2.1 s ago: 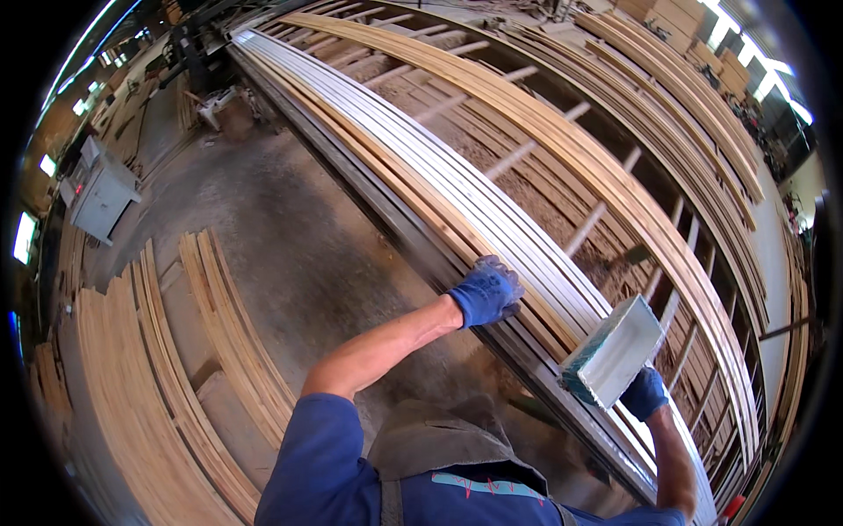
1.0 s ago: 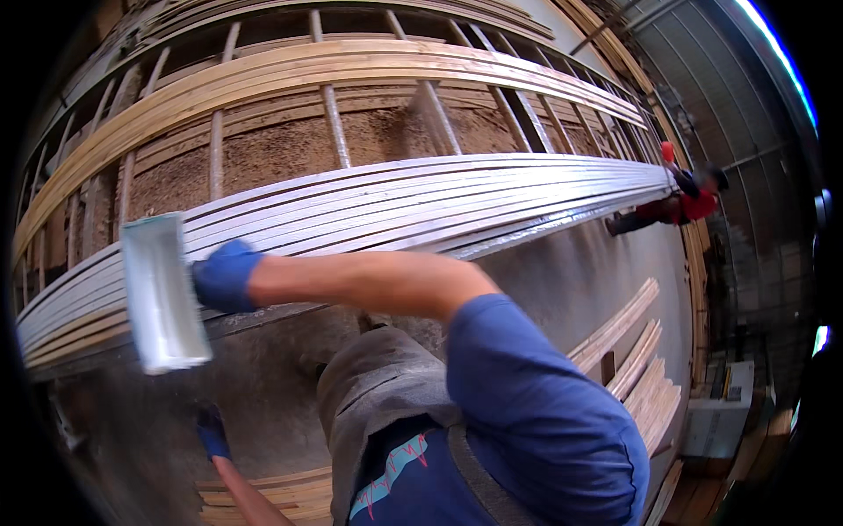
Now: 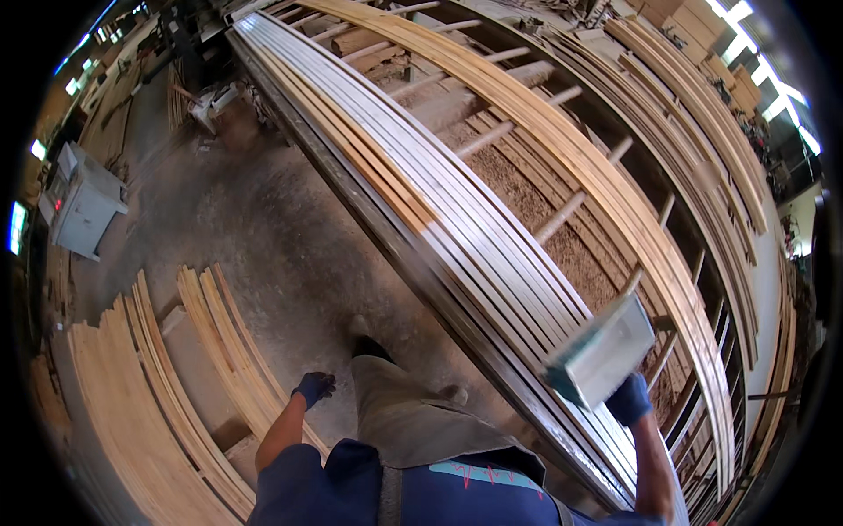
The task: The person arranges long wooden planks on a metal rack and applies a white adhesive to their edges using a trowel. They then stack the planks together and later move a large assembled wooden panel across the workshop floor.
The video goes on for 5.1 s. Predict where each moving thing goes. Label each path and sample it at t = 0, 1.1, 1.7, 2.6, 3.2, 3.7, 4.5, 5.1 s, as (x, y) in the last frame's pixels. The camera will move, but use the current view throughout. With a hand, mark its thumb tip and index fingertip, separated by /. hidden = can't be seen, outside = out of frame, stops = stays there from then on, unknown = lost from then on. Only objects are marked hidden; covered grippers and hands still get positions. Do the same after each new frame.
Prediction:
rectangular glue applicator box: (601, 351) (509, 266) (320, 70) (323, 70) (258, 27) (212, 52) (221, 89) (216, 79)
left hand: (334, 376)/(336, 382) (280, 333)/(282, 340) (248, 260)/(250, 261) (224, 241)/(226, 246) (213, 198)/(215, 200) (183, 172)/(186, 173) (176, 191)/(180, 195) (181, 142)/(184, 144)
right hand: (601, 384)/(599, 376) (532, 316)/(533, 305) (347, 97)/(354, 99) (349, 100)/(358, 100) (266, 40)/(273, 41) (219, 64)/(221, 64) (227, 98)/(232, 99) (210, 80)/(214, 83)

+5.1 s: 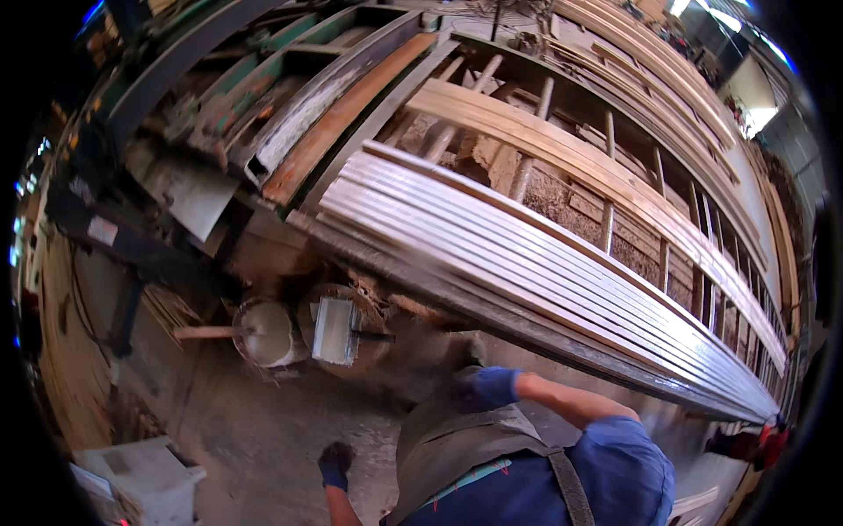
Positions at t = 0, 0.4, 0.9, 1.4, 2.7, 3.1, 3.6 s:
bundle of four long glue-edged planks: (553, 250) (553, 250) (553, 250) (496, 247) (603, 241) (592, 244) (597, 233)
left hand: (327, 443)/(336, 442) (265, 275)/(276, 273) (321, 164)/(319, 165) (338, 155)/(345, 162) (371, 103)/(379, 112) (385, 112)/(391, 120) (366, 114)/(375, 118)
right hand: (460, 403)/(454, 395) (610, 232)/(603, 228) (574, 206)/(574, 208) (561, 197)/(562, 206) (584, 231)/(579, 239) (578, 239)/(575, 239) (579, 231)/(577, 235)

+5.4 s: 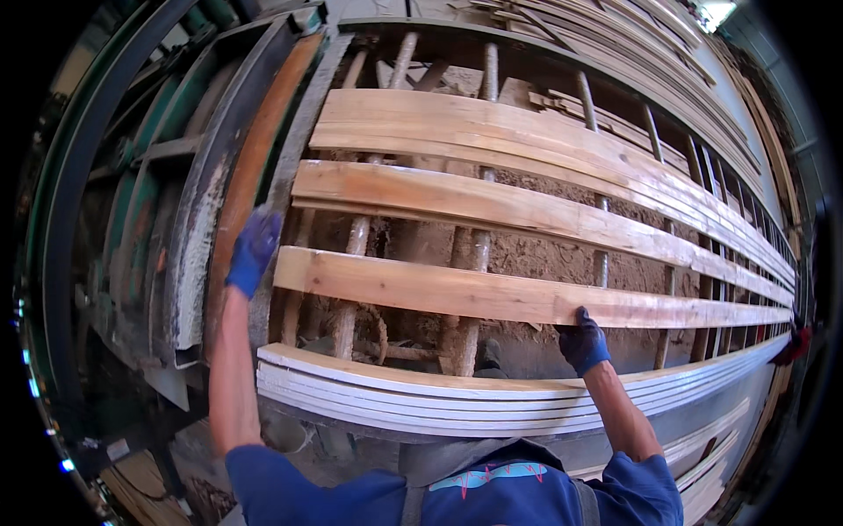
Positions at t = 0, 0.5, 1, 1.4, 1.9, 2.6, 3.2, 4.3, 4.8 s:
bundle of four long glue-edged planks: (553, 260) (541, 270) (542, 248) (550, 211) (557, 203) (538, 261) (542, 158) stops
bundle of five long glue-edged planks: (540, 408) (540, 408) (540, 408) (540, 408) (540, 408) (540, 408) (540, 408) (548, 294) (575, 292)
left hand: (262, 227)/(268, 215) (298, 232)/(279, 218) (288, 249)/(272, 235) (319, 208)/(282, 194) (332, 187)/(299, 162) (289, 266)/(267, 241) (230, 368)/(237, 348) (237, 225)/(274, 225) (244, 237)/(256, 222)
right hand: (581, 306)/(574, 307) (581, 309)/(571, 311) (581, 289)/(573, 285) (579, 250)/(564, 258) (591, 228)/(584, 237) (582, 301)/(572, 318) (584, 194)/(580, 202) (578, 345)/(568, 345) (573, 325)/(562, 327)

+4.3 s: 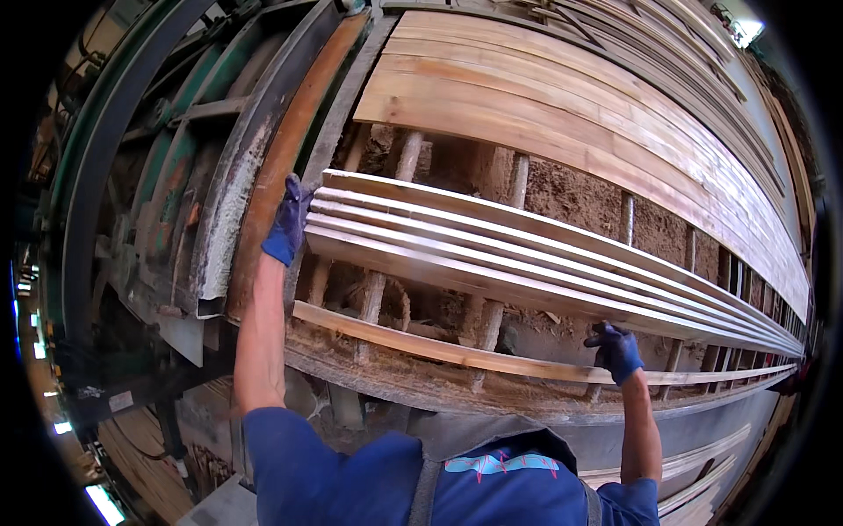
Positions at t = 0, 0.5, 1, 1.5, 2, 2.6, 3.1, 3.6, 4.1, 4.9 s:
bundle of five long glue-edged planks: (580, 274) (610, 277) (592, 251) (595, 213) (582, 264) (578, 249) (577, 271) (561, 312) (543, 306) (583, 280)
long narrow wooden strip: (560, 371) (560, 371) (560, 371) (560, 371) (560, 371) (560, 371) (560, 371) (546, 379) (535, 376) (564, 351)
left hand: (286, 177)/(320, 183) (289, 193)/(300, 182) (310, 175)/(312, 167) (339, 147)/(337, 142) (315, 229)/(309, 220) (329, 228)/(319, 223) (325, 270)/(308, 274) (316, 310)/(300, 310) (294, 314)/(288, 314) (323, 293)/(306, 276)
right hand: (605, 325)/(595, 325) (601, 306)/(590, 307) (604, 292)/(599, 287) (634, 242)/(625, 234) (624, 306)/(613, 295) (617, 294)/(606, 288) (603, 344)/(593, 345) (590, 391)/(578, 405) (600, 376)/(582, 387) (594, 352)/(581, 357)

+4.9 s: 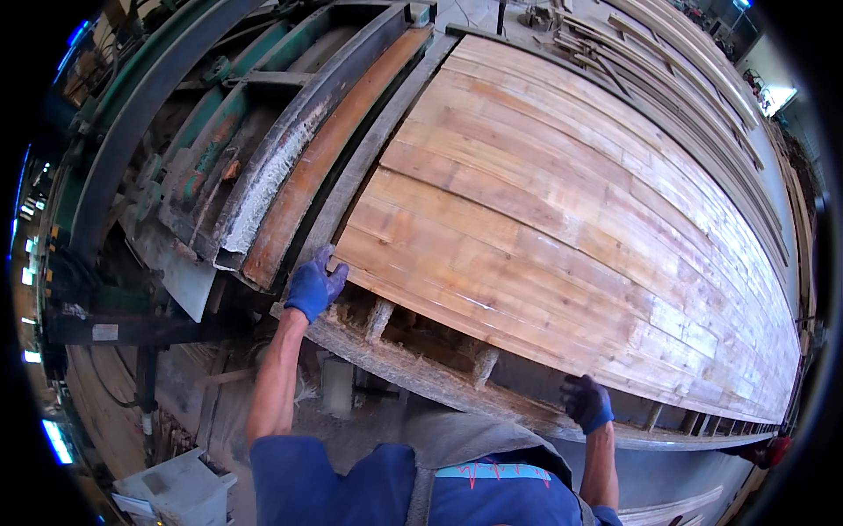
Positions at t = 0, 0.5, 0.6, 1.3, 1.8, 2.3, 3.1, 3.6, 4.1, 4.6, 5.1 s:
metal putty knife: hidden hidden hidden (328, 363) (268, 371) (426, 188) (451, 136) (437, 134) (436, 157) (459, 91) (463, 82)
bundle of five long glue-edged planks: (586, 302) (541, 272) stops
long narrow wooden strip: (560, 367) (535, 356) stops
left hand: (341, 269)/(328, 251) (261, 391)/(256, 388) (279, 404)/(276, 403) (333, 377)/(332, 376) (300, 386)/(304, 371) (377, 302)/(369, 289) (362, 318)/(358, 312) (361, 318)/(358, 313) (362, 319)/(358, 314) (360, 318)/(359, 315) (360, 325)/(358, 321)
right hand: (587, 375)/(574, 378) (510, 388)/(505, 379) (492, 401)/(489, 381) (484, 414)/(488, 393) (370, 398)/(361, 360) (469, 220)/(460, 199) (482, 142)/(471, 134) (467, 139)/(456, 131) (468, 159)/(458, 154) (478, 101)/(473, 97) (484, 88)/(479, 85)

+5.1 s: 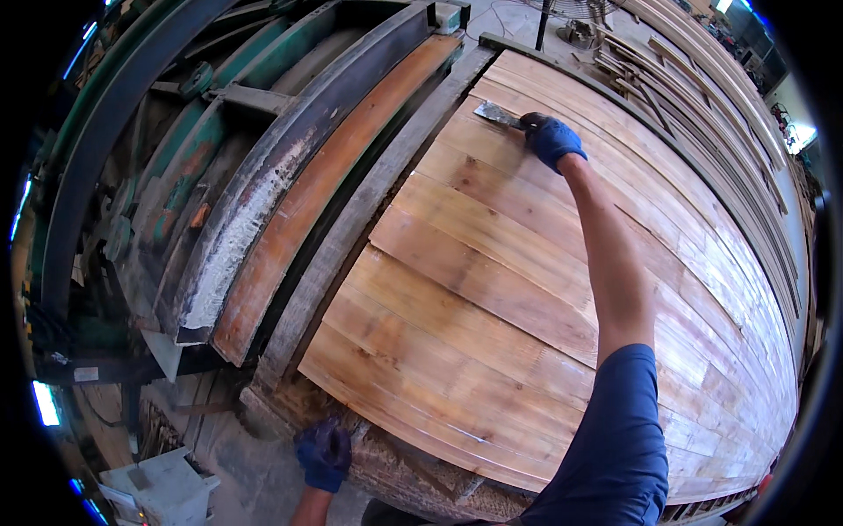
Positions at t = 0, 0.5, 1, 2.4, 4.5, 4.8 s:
metal putty knife: (502, 117) (487, 114) (402, 292) (324, 502) hidden hidden
left hand: (339, 428)/(337, 422) (342, 429)/(340, 428) (350, 428)/(343, 419) (346, 502)/(353, 493) unknown
right hand: (530, 129)/(523, 124) (514, 126)/(510, 121) (465, 328)/(448, 296) (353, 515)/(351, 508) (416, 490)/(428, 479) (409, 495)/(419, 484)

